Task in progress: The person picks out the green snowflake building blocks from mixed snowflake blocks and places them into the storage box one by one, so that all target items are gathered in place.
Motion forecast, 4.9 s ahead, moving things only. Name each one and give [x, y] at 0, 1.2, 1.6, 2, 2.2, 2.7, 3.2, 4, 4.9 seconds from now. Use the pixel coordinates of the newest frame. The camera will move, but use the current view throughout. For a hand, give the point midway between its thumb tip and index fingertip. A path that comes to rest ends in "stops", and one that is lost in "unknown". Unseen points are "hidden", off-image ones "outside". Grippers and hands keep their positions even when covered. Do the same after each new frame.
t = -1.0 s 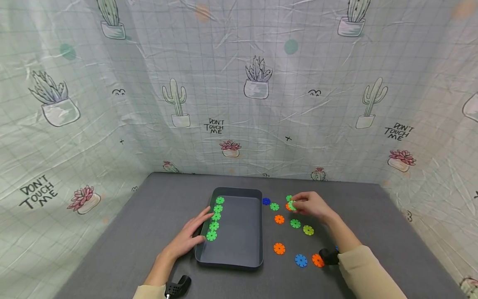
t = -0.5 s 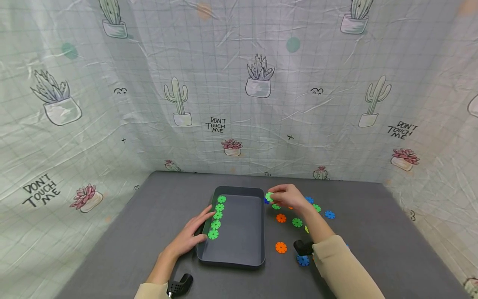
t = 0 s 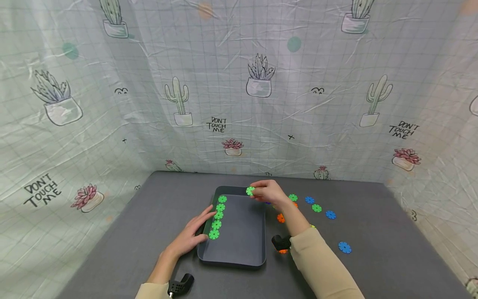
green snowflake block: [251, 191] [233, 197] stops
right hand: [250, 190] [233, 195] [234, 196] [234, 197] [235, 197] [236, 196] [237, 196] [252, 184] [281, 192]

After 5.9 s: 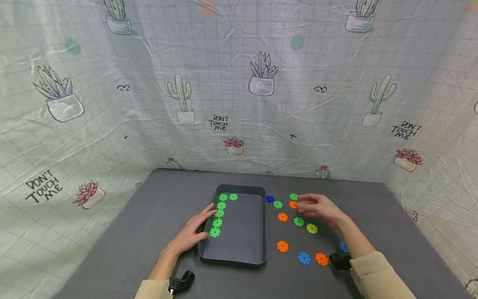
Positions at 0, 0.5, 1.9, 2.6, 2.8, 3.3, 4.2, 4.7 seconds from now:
green snowflake block: [299, 221] [299, 221] [299, 221] [301, 220] [301, 218] [293, 208] [262, 196] [250, 193]
right hand: [298, 203] [298, 210] [298, 222] [298, 222] [298, 219] [291, 208] [261, 195] [249, 192]

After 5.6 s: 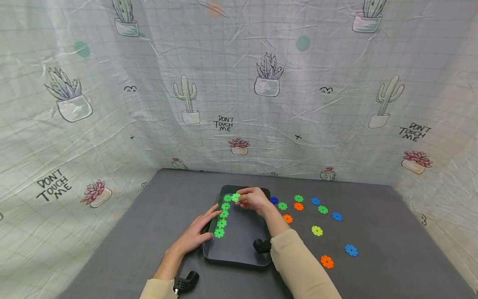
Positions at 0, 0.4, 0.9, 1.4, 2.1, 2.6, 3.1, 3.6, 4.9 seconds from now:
right hand: [236, 197] [237, 202] [237, 203] [241, 200] [255, 189] [269, 187] [276, 191] [281, 194] [282, 204]

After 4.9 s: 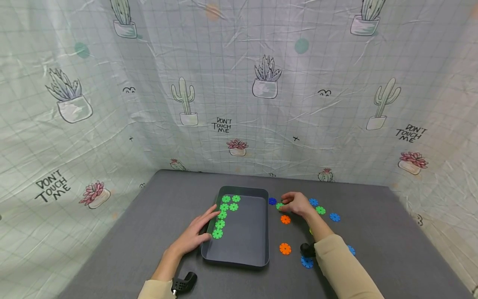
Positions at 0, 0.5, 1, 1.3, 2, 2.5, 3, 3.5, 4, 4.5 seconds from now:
green snowflake block: [280, 206] [281, 206] [281, 206] [280, 206] [280, 206] [275, 200] [261, 194] [240, 195] [233, 206] [231, 214]
right hand: [280, 205] [280, 206] [280, 207] [279, 208] [279, 206] [274, 199] [260, 193] [240, 194] [231, 205] [232, 212]

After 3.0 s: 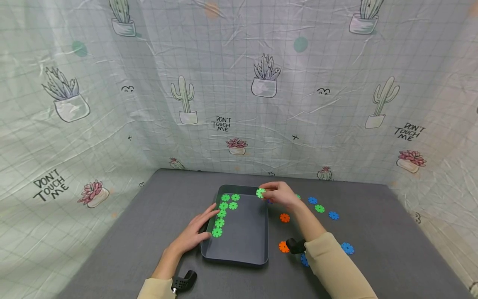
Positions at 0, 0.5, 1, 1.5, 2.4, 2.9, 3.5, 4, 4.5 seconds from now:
green snowflake block: [261, 193] [240, 194] [233, 205] [230, 213] stops
right hand: [260, 191] [239, 193] [231, 204] [231, 211] [236, 204] [248, 194] [272, 187] [293, 189] [305, 192]

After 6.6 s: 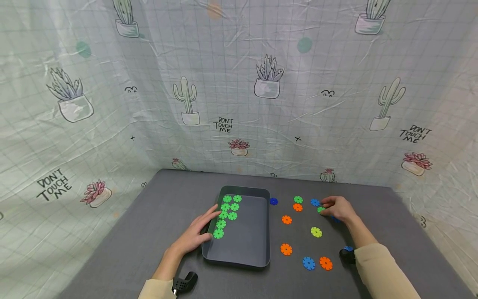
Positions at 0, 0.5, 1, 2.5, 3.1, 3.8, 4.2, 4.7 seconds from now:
green snowflake block: [321, 209] [323, 210] [323, 211] [291, 198] [272, 196] [243, 199] [233, 205] [230, 215]
right hand: [322, 209] [322, 210] [321, 212] [289, 199] [271, 196] [241, 199] [232, 204] [229, 213]

